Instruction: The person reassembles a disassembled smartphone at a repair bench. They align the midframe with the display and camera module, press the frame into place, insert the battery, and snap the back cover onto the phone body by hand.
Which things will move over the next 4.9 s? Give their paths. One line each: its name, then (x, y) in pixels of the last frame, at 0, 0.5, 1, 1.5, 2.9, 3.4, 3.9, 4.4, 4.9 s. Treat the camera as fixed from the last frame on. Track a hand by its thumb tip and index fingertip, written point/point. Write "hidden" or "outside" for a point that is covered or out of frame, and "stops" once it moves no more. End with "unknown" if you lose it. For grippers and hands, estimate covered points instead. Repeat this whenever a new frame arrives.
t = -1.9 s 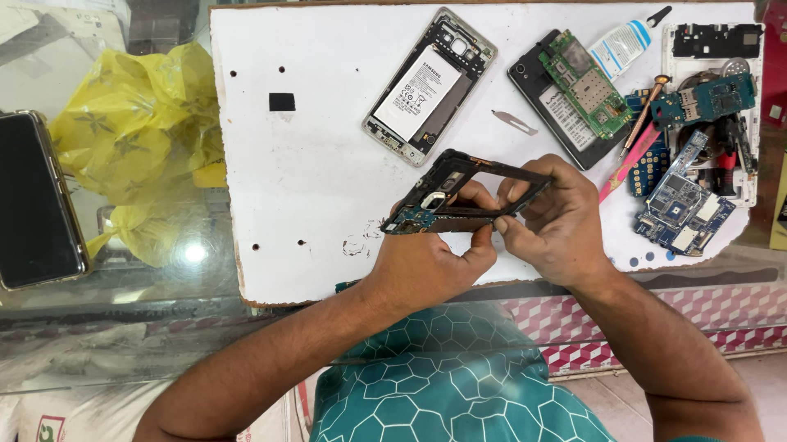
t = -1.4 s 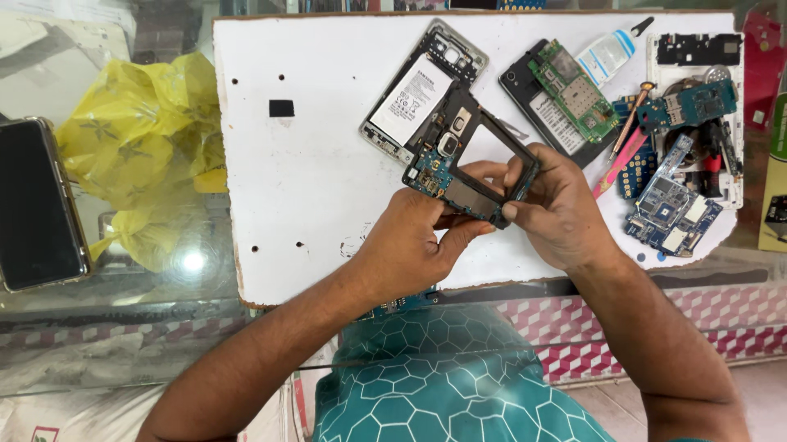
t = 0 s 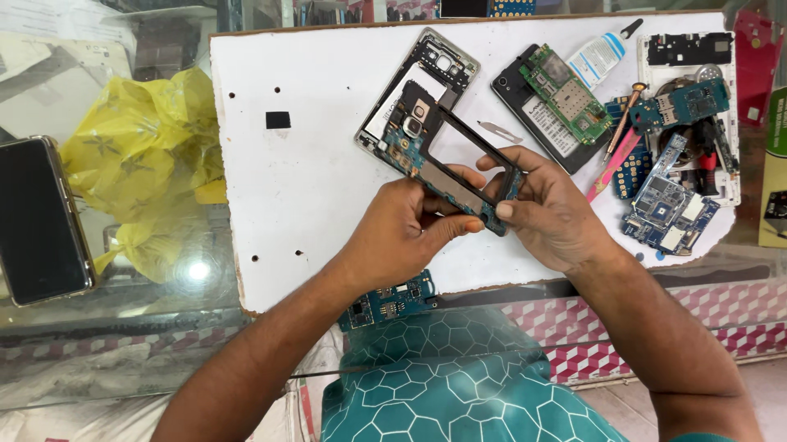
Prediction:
black phone midframe with blue circuit board: (448, 157) (447, 160) (449, 158) (448, 158) (449, 161) (451, 157) (452, 162) (454, 169) (457, 172)
left hand: (478, 227)/(480, 189) (474, 231)/(479, 192) (472, 226)/(475, 190) (478, 218)/(468, 204) (479, 219)/(473, 200) stops
right hand: (499, 208)/(487, 165) (498, 213)/(482, 163) (489, 220)/(488, 163) (487, 223)/(489, 164) (483, 218)/(488, 172) (492, 219)/(493, 171) (490, 221)/(496, 175) (492, 224)/(498, 179) (493, 224)/(500, 186)

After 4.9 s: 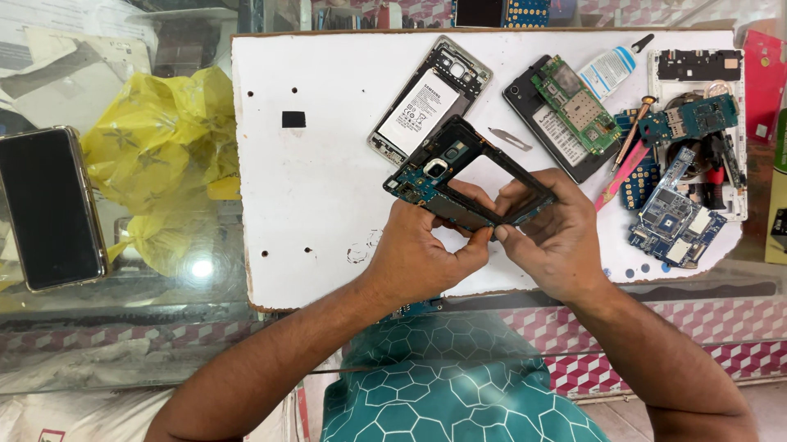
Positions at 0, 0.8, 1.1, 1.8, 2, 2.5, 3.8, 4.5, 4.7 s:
black phone midframe with blue circuit board: (467, 178) (471, 167) (467, 162) (470, 163) (469, 162) (477, 152) (481, 158) (476, 159) (457, 154)
left hand: (490, 236)/(487, 208) (489, 236)/(492, 207) (488, 236)/(487, 203) (486, 231)/(489, 199) (486, 229)/(490, 196) (492, 226)/(498, 182) (501, 230)/(503, 196) (502, 231)/(505, 191) (497, 224)/(500, 185)
right hand: (501, 231)/(509, 193) (503, 227)/(517, 191) (499, 225)/(512, 190) (497, 223)/(513, 183) (496, 221)/(514, 175) (509, 213)/(517, 158) (514, 211)/(518, 156) (521, 207)/(518, 140) (538, 201)/(558, 136)

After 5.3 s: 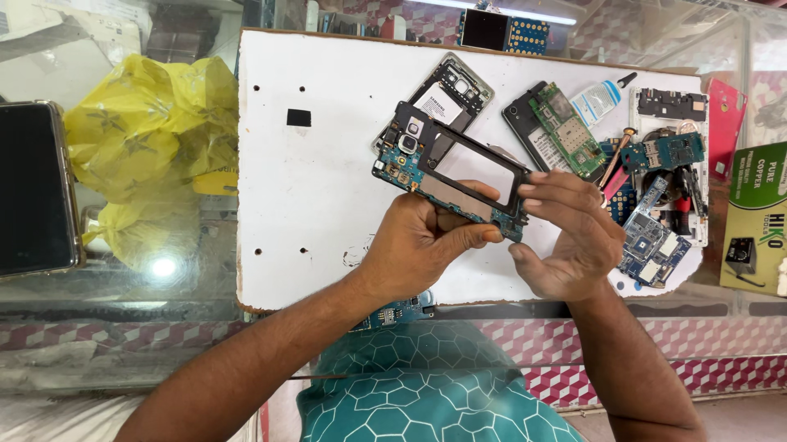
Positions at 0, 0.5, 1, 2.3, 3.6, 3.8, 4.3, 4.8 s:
black phone midframe with blue circuit board: (451, 169) (445, 170) (450, 174) (450, 164) (474, 149) (472, 145) (467, 149) (468, 152)
left hand: (489, 233)/(494, 201) (486, 232)/(489, 199) (494, 242)/(495, 203) (490, 233)/(492, 195) (488, 222)/(501, 190) (481, 213)/(498, 189) (485, 219)/(493, 186) (487, 228)/(495, 190)
right hand: (504, 240)/(529, 204) (488, 241)/(512, 209) (491, 224)/(511, 211) (498, 232)/(514, 201) (508, 212)/(512, 196) (500, 217)/(506, 197) (507, 209)/(506, 201) (504, 211)/(505, 206)

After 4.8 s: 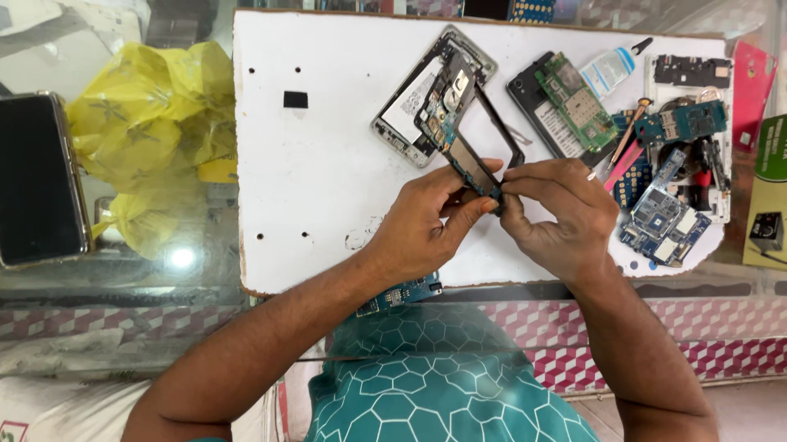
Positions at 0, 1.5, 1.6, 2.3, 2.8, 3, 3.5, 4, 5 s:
black phone midframe with blue circuit board: (470, 129) (462, 136) (462, 136) (460, 137) (463, 137) (462, 140) (460, 150) (463, 158) (460, 161)
left hand: (490, 206)/(498, 167) (484, 207)/(494, 176) (483, 208)/(494, 178) (482, 206)/(492, 173) (488, 216)/(495, 173) (491, 219)/(497, 178) (485, 221)/(494, 190) (489, 223)/(500, 196) (482, 225)/(497, 194)
right hand: (509, 189)/(510, 184) (504, 193)/(508, 188) (504, 193)/(508, 188) (503, 190)/(506, 186) (505, 192)/(506, 189) (502, 193)/(505, 192) (506, 201)/(503, 201) (510, 201)/(507, 206) (507, 204)/(502, 211)

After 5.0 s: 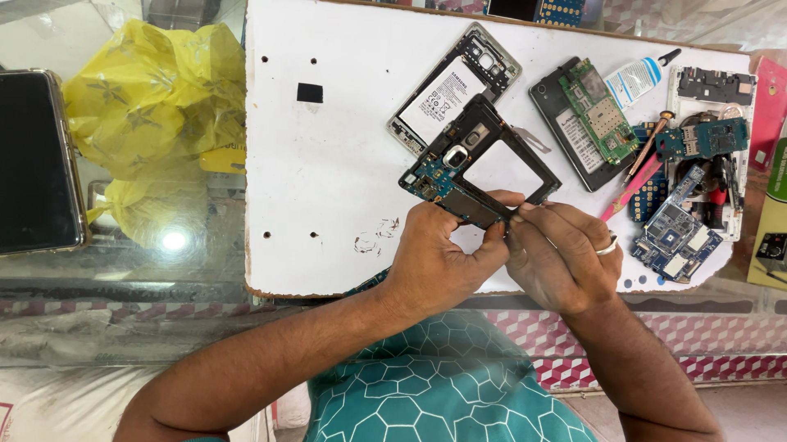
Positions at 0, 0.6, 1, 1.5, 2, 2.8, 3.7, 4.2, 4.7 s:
black phone midframe with blue circuit board: (480, 166) (480, 163) (492, 185) (500, 188) (505, 189) (509, 175) (477, 148) (480, 165) (478, 176)
left hand: (499, 234)/(516, 203) (501, 235)/(519, 206) (502, 240)/(528, 190) (505, 242)/(536, 183) (505, 245)/(532, 182) (509, 243)/(533, 169) (500, 227)/(510, 161) (501, 233)/(518, 200) (500, 234)/(520, 196)
right hand: (524, 212)/(520, 220) (528, 223)/(527, 219) (516, 227)/(564, 157) (517, 229)/(541, 179) (519, 228)/(539, 187) (518, 222)/(538, 177) (530, 223)/(540, 159) (510, 232)/(525, 173) (506, 233)/(520, 188)

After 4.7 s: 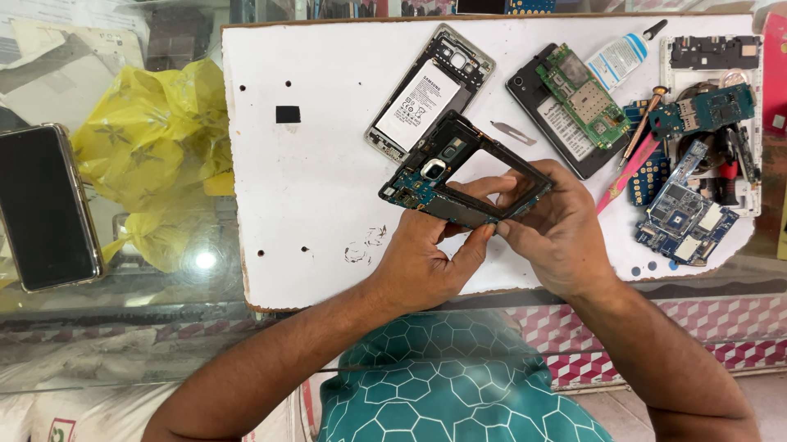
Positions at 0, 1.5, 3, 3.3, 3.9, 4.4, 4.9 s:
black phone midframe with blue circuit board: (464, 174) (448, 167) (464, 152) (467, 160) (467, 153) (470, 156) (458, 151)
right hand: (502, 228)/(511, 182) (516, 212)/(518, 181) (516, 221)/(520, 191) (513, 223)/(519, 196) (513, 218)/(517, 192) (511, 222)/(517, 198) (508, 217)/(510, 195)

